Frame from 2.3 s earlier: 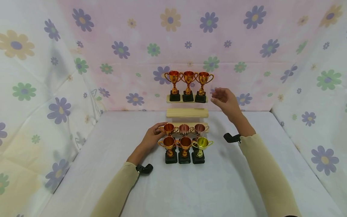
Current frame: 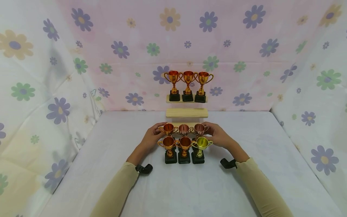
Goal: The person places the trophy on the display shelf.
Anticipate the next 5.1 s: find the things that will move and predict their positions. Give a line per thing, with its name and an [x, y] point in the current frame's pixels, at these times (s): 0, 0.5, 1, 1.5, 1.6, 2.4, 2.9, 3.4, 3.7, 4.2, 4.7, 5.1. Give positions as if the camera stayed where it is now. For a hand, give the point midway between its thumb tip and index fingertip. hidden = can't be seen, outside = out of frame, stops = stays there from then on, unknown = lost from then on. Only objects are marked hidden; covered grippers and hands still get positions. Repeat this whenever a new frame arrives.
rose-gold trophy with black base: [198, 131] [200, 130] [202, 129] [202, 126] [202, 124] [195, 112] [187, 107] [183, 105] [180, 105] [177, 104] [175, 102] [174, 102]
right hand: [194, 135] [196, 132] [197, 129] [198, 124] [198, 122] [191, 109] [183, 105] [179, 103] [177, 103] [173, 102] stops

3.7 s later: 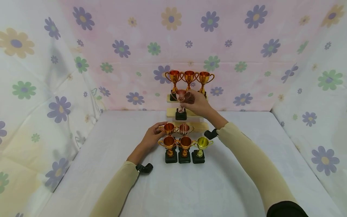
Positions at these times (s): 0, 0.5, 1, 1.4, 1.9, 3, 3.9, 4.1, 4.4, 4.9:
right hand: [178, 102] [174, 101] [172, 100] [172, 99] [172, 99] [175, 99] [184, 112] [186, 116] [188, 121] [185, 127]

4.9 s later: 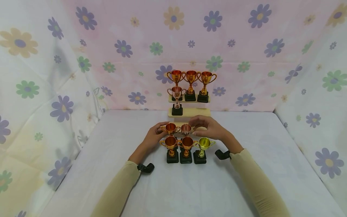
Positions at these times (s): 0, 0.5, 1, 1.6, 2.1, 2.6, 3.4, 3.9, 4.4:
rose-gold trophy with black base: [186, 131] [186, 131] [186, 132] [187, 131] [188, 131] [191, 130] [195, 122] [196, 115] [194, 109]
right hand: [187, 128] [184, 131] [183, 132] [183, 133] [185, 131] [188, 128] [192, 118] [193, 111] [191, 106]

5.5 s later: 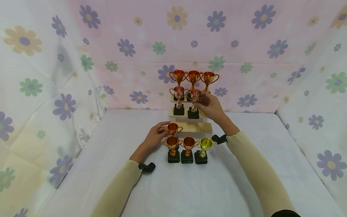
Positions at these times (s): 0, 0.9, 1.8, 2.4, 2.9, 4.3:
right hand: [192, 102] [191, 101] [191, 100] [192, 99] [199, 104] [202, 144]

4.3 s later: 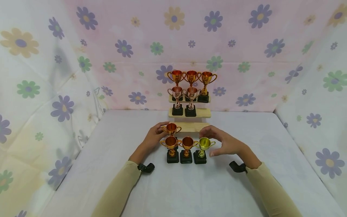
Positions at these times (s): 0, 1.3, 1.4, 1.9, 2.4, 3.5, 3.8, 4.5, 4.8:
yellow-gold trophy with black base: [202, 151] [202, 151] [202, 151] [203, 151] [206, 148] [211, 132] [212, 128] [212, 117] [212, 113]
right hand: [200, 143] [198, 150] [198, 150] [198, 149] [201, 146] [208, 130] [208, 126] [209, 115] [209, 111]

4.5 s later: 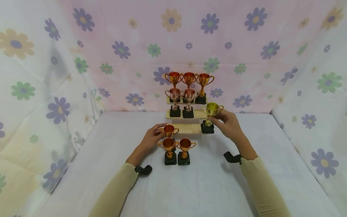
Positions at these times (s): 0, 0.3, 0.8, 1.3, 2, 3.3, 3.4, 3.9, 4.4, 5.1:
yellow-gold trophy with black base: [210, 118] [209, 114] [207, 110] [206, 107] [205, 105] stops
right hand: [206, 116] [206, 112] [204, 108] [203, 107] [202, 105] [200, 104] [200, 104] [200, 104] [203, 104] [201, 117]

